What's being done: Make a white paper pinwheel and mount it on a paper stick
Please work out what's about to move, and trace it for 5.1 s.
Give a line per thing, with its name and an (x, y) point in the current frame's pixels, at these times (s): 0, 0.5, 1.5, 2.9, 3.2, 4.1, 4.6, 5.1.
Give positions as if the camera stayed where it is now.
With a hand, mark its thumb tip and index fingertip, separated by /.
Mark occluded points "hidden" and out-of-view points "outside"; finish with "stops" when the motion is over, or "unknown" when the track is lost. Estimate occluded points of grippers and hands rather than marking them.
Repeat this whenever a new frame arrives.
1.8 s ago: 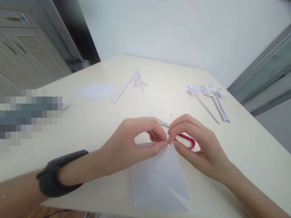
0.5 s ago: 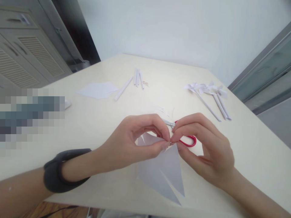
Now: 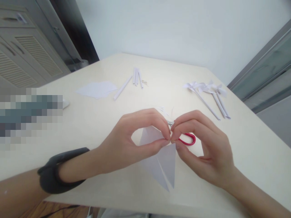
white paper square with diagonal slits: (158, 155) (159, 152) (160, 148) (160, 150) (157, 153) (161, 150) (158, 154) (154, 157)
red-handled scissors: (176, 128) (176, 128) (181, 121) (180, 129) (177, 132) (183, 127) (173, 126) (172, 130)
left hand: (165, 142)/(172, 143) (161, 137)/(169, 138) (161, 127)/(164, 127) (159, 126)/(161, 127) (161, 128)/(162, 127) (159, 126)/(160, 126) (162, 126)/(162, 129) (163, 130)/(163, 125)
right hand: (177, 141)/(173, 141) (181, 133)/(177, 132) (173, 130)/(187, 120) (176, 135)/(186, 127) (178, 140)/(183, 127) (182, 134)/(190, 127) (177, 128)/(177, 125) (175, 127)/(175, 129)

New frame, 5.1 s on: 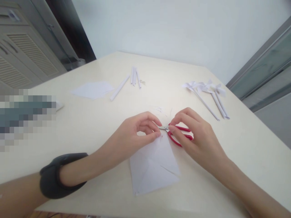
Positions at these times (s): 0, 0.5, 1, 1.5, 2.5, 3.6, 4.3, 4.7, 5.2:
white paper square with diagonal slits: (152, 161) (157, 158) (156, 157) (158, 159) (167, 154) (159, 165) (159, 162) (161, 164) (160, 157)
left hand: (160, 132)/(161, 128) (160, 133)/(162, 127) (159, 133)/(162, 127) (163, 142)/(166, 139) (169, 144)/(168, 134) (168, 139)/(164, 139) (166, 135)/(162, 139) (168, 135)/(163, 140) (164, 132)/(161, 134)
right hand: (173, 129)/(173, 132) (166, 136)/(165, 133) (169, 134)/(166, 135) (168, 132)/(168, 138) (178, 129)/(179, 135) (168, 137)/(167, 137) (173, 134)/(165, 136) (175, 136)/(166, 140) (177, 137)/(164, 134)

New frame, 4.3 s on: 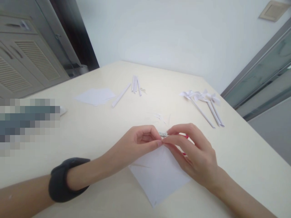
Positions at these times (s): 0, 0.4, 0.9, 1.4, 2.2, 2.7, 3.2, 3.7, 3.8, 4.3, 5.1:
left hand: (166, 141)/(162, 146) (167, 141)/(163, 146) (164, 139)/(161, 140) (166, 140)/(164, 144) (164, 143)/(163, 149) (164, 143)/(163, 150) (164, 143)/(163, 150) (164, 144)/(163, 152) (163, 144)/(163, 152) (164, 144)/(162, 152) (164, 143)/(162, 148)
right hand: (172, 141)/(165, 142) (173, 143)/(165, 146) (176, 143)/(164, 140) (174, 139)/(168, 140) (168, 140)/(167, 143) (166, 142)/(165, 144) (167, 143)/(166, 146) (167, 142)/(169, 148) (167, 142)/(169, 148) (169, 140)/(169, 148) (168, 141)/(167, 146)

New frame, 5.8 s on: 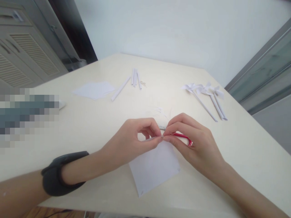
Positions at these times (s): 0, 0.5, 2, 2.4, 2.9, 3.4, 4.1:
white paper square with diagonal slits: (153, 162) (154, 163) (155, 164) (157, 179) (157, 181) (155, 177) (155, 172)
left hand: (161, 137)/(160, 142) (163, 138)/(162, 142) (165, 137)/(160, 140) (165, 147)/(163, 148) (165, 143)/(163, 147) (161, 142)/(165, 144) (162, 143)/(166, 145)
right hand: (167, 135)/(166, 138) (168, 136)/(168, 141) (169, 138)/(168, 139) (170, 146)/(166, 152) (172, 144)/(168, 147) (168, 141)/(169, 139) (170, 142)/(170, 143)

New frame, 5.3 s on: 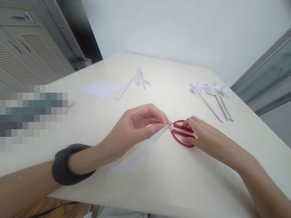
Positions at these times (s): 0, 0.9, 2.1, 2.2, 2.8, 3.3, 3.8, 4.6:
white paper square with diagonal slits: (139, 151) (148, 149) (142, 156) (142, 156) (143, 154) (142, 155) (143, 155) (159, 161)
red-handled scissors: (176, 128) (183, 127) (177, 136) (177, 136) (178, 136) (178, 136) (176, 120) (178, 131)
left hand: (166, 125)/(167, 127) (164, 131)/(167, 134) (165, 136)/(166, 132) (164, 136)/(165, 133) (168, 134)/(167, 130) (163, 132)/(164, 131) (163, 129)/(165, 130) (166, 132)/(167, 128)
right hand: (186, 136)/(189, 136) (170, 140)/(186, 127) (167, 144)/(182, 130) (167, 143)/(183, 131) (169, 143)/(184, 131) (170, 142)/(184, 132) (179, 128)/(184, 124) (174, 133)/(172, 131)

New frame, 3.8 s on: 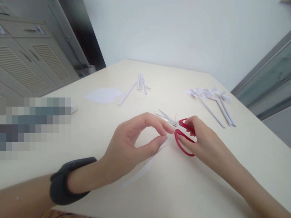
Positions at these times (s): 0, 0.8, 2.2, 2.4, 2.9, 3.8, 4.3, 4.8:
white paper square with diagonal slits: (145, 165) (161, 170) (161, 161) (161, 149) (167, 132) (164, 137) (165, 140) (165, 141)
red-handled scissors: (177, 127) (180, 138) stops
left hand: (165, 138)/(167, 139) (168, 140)/(169, 135) (166, 137)/(169, 128) (169, 134)/(167, 125) (163, 131)/(167, 123) (168, 136)/(168, 132) (171, 137)/(168, 139) (172, 134)/(170, 139)
right hand: (181, 135)/(185, 130) (176, 140)/(174, 138) (180, 135)/(178, 139) (182, 128)/(181, 133) (192, 117)/(190, 125) (186, 130)/(185, 132) (178, 138)/(176, 140) (176, 139)/(173, 141)

